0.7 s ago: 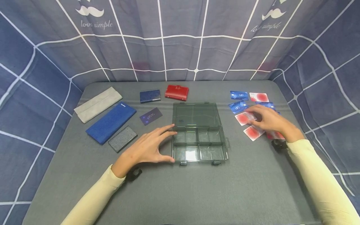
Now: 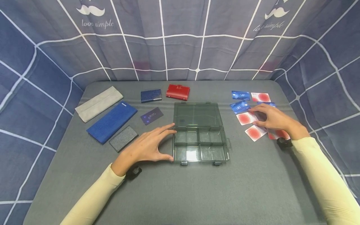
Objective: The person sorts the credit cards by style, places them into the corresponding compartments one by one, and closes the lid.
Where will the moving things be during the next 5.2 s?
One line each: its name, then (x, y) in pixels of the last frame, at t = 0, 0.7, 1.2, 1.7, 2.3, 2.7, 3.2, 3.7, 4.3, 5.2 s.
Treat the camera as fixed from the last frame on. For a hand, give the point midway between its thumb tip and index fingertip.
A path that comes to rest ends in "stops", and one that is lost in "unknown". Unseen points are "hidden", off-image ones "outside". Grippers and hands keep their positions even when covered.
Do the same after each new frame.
red and white card: (247, 117) (248, 117) (249, 117) (242, 116) (227, 125) (219, 133) (214, 134) (211, 135) stops
right hand: (252, 118) (254, 120) (254, 119) (248, 118) (233, 126) (223, 134) (218, 135) (215, 136) (214, 136) (244, 131)

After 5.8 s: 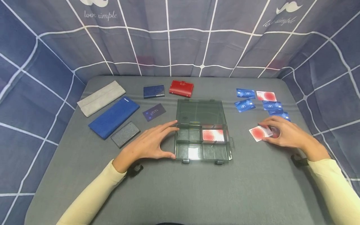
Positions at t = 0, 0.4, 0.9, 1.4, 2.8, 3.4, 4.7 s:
red and white card: (260, 132) (261, 132) (261, 133) (259, 130) (242, 125) (225, 132) (213, 134)
right hand: (262, 133) (266, 133) (267, 134) (265, 133) (248, 127) (230, 133) (216, 135)

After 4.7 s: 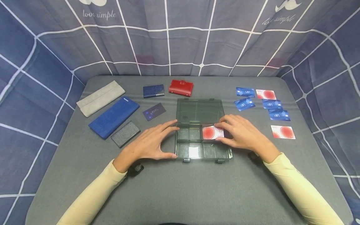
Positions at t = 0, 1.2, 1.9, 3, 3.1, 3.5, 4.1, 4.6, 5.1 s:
blue VIP card: (245, 104) (245, 104) (244, 104) (246, 109) (246, 109) (246, 110) (242, 114) (229, 130) (222, 145)
right hand: (216, 134) (242, 113) (246, 104) (250, 110) (250, 110) (250, 111) (245, 115) (233, 131) (224, 145)

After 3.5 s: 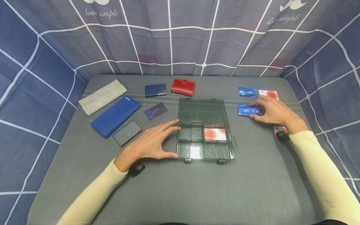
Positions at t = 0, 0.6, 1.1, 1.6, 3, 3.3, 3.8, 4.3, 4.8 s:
blue VIP card: (249, 111) (244, 115) (232, 131) (224, 146) (217, 149) stops
right hand: (252, 112) (248, 116) (235, 132) (225, 146) (219, 152) (219, 153) (230, 141) (253, 125) (270, 117)

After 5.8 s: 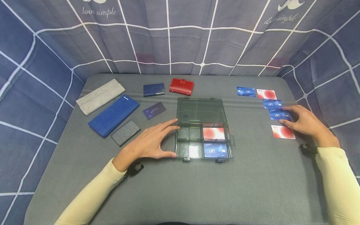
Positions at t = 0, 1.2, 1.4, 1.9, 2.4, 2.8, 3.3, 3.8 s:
blue VIP card: (280, 114) (281, 117) (280, 117) (275, 114) (261, 117) (247, 124) (228, 140) (219, 147)
right hand: (284, 116) (286, 120) (285, 120) (281, 117) (267, 119) (252, 125) (232, 141) (224, 149)

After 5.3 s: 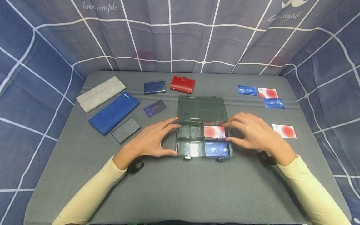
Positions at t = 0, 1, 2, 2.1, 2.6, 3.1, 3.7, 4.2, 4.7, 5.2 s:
blue VIP card: (247, 90) (248, 90) (248, 91) (248, 91) (244, 94) (235, 101) (217, 117) (202, 136) (195, 144) (190, 146)
right hand: (226, 134) (250, 93) (252, 91) (252, 91) (248, 95) (240, 102) (222, 118) (206, 137) (199, 144) (194, 147)

